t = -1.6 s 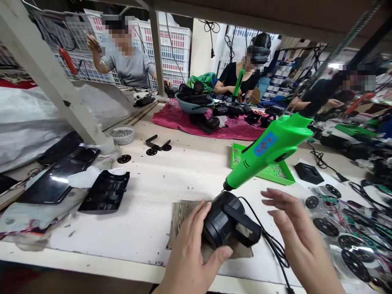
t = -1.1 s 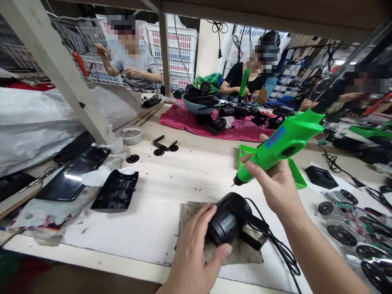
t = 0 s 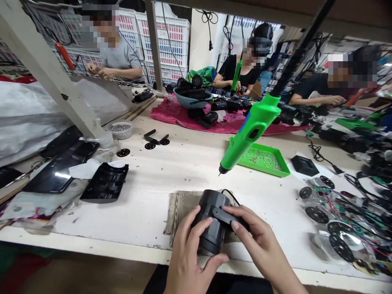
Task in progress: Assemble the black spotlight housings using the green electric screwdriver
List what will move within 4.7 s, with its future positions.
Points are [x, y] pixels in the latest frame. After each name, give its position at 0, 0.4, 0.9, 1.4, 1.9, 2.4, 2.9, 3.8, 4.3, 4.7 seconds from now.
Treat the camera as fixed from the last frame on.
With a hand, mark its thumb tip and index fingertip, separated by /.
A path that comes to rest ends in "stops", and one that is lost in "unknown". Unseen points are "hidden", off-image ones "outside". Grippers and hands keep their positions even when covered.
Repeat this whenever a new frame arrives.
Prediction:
green electric screwdriver: [250, 133] [250, 133] [250, 133] [250, 133] [311, 140] [313, 176] [322, 173] [358, 197] [320, 142] [269, 132]
black spotlight housing with bracket: [213, 220] [212, 221] [209, 220] [210, 220] [211, 223] [211, 223] [211, 223] [217, 214] [215, 208] [213, 210]
left hand: [216, 249]/[208, 221] [214, 249]/[205, 219] [183, 185]/[189, 182] [195, 179]/[195, 183] [204, 190]/[203, 183] [204, 194]/[204, 185] [204, 196]/[206, 183] [220, 231]/[231, 212] [210, 226]/[224, 218] [211, 227]/[217, 204]
right hand: [234, 221]/[224, 210] [233, 227]/[220, 214] [231, 217]/[221, 212] [239, 208]/[233, 199] [276, 136]/[265, 126] [343, 160]/[292, 147] [331, 163]/[291, 152] outside/[367, 164] [286, 151]/[283, 145] [234, 223]/[236, 199]

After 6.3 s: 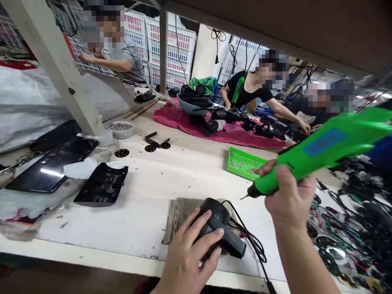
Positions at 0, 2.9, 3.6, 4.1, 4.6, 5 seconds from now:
green electric screwdriver: [315, 153] [356, 262] outside outside outside outside
black spotlight housing with bracket: [214, 226] [225, 222] [215, 220] [245, 244] [227, 243] [224, 244]
left hand: [213, 243]/[223, 229] [220, 239]/[219, 205] [247, 269]/[270, 251] [234, 218]/[234, 209] [218, 227]/[226, 225] [218, 231]/[228, 219]
right hand: [280, 162]/[284, 153] outside/[376, 214] outside unknown

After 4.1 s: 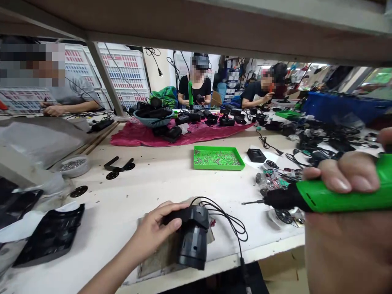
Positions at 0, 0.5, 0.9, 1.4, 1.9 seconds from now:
green electric screwdriver: [266, 202] [273, 210] [240, 212] [224, 212] [216, 221]
black spotlight housing with bracket: [193, 234] [178, 241] [177, 243] [175, 244] [173, 244]
left hand: [181, 215]/[187, 207] [170, 229]/[182, 225] [174, 233]/[183, 218] [174, 233]/[182, 212] [172, 233]/[180, 209]

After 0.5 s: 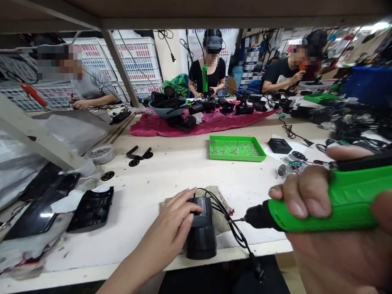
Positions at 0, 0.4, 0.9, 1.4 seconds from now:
green electric screwdriver: [334, 204] [291, 203] [269, 202] [260, 211]
left hand: [191, 215]/[202, 211] [195, 218]/[203, 205] [195, 219]/[202, 200] [194, 218]/[200, 197]
right hand: outside/[340, 154] [282, 201]/[265, 167] [254, 202]/[248, 170] [252, 210]/[243, 173]

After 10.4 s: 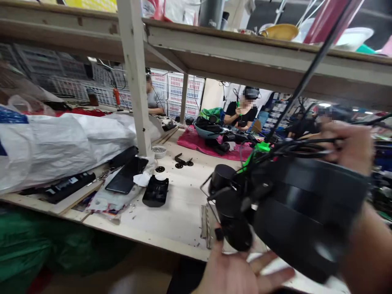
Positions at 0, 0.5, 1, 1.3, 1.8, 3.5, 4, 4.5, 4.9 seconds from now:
green electric screwdriver: [257, 154] [257, 154] [257, 154] [257, 154] [271, 159] [223, 154] [223, 154] [299, 172] [290, 172]
bunch of black corded spotlights: [266, 208] [197, 172] [202, 174] [198, 164] stops
black spotlight housing with bracket: hidden hidden [235, 167] [230, 172] [230, 172] [218, 228] [208, 228] [199, 229] [212, 233]
left hand: [227, 227]/[275, 245] [192, 187]/[187, 184] [196, 200]/[184, 183] [203, 207]/[197, 185] [196, 189]/[210, 176] [227, 180]/[227, 188] unknown
right hand: [303, 135]/[286, 135] [212, 156]/[212, 154] [219, 172]/[221, 167] [221, 164]/[222, 157] [250, 174]/[252, 167] unknown

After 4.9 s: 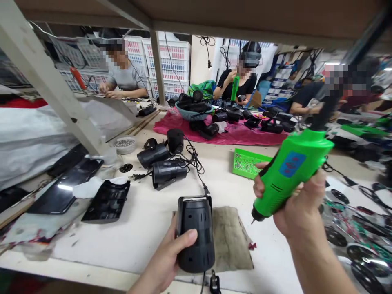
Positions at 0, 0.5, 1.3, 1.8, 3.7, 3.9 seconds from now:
green electric screwdriver: [289, 174] [310, 194] [316, 215] [296, 214] [252, 281] [266, 278]
black spotlight housing with bracket: [195, 234] [183, 238] [191, 237] [195, 237] [212, 218] [207, 221]
left hand: [194, 228]/[192, 211] [178, 220]/[191, 223] [200, 234]/[194, 217] [203, 228]/[191, 210] [203, 219]/[194, 204] [203, 218]/[194, 205]
right hand: [329, 175]/[265, 167] [306, 212]/[270, 174] [307, 236]/[279, 192] [308, 242]/[267, 189] [259, 267]/[229, 269] [311, 289]/[245, 244]

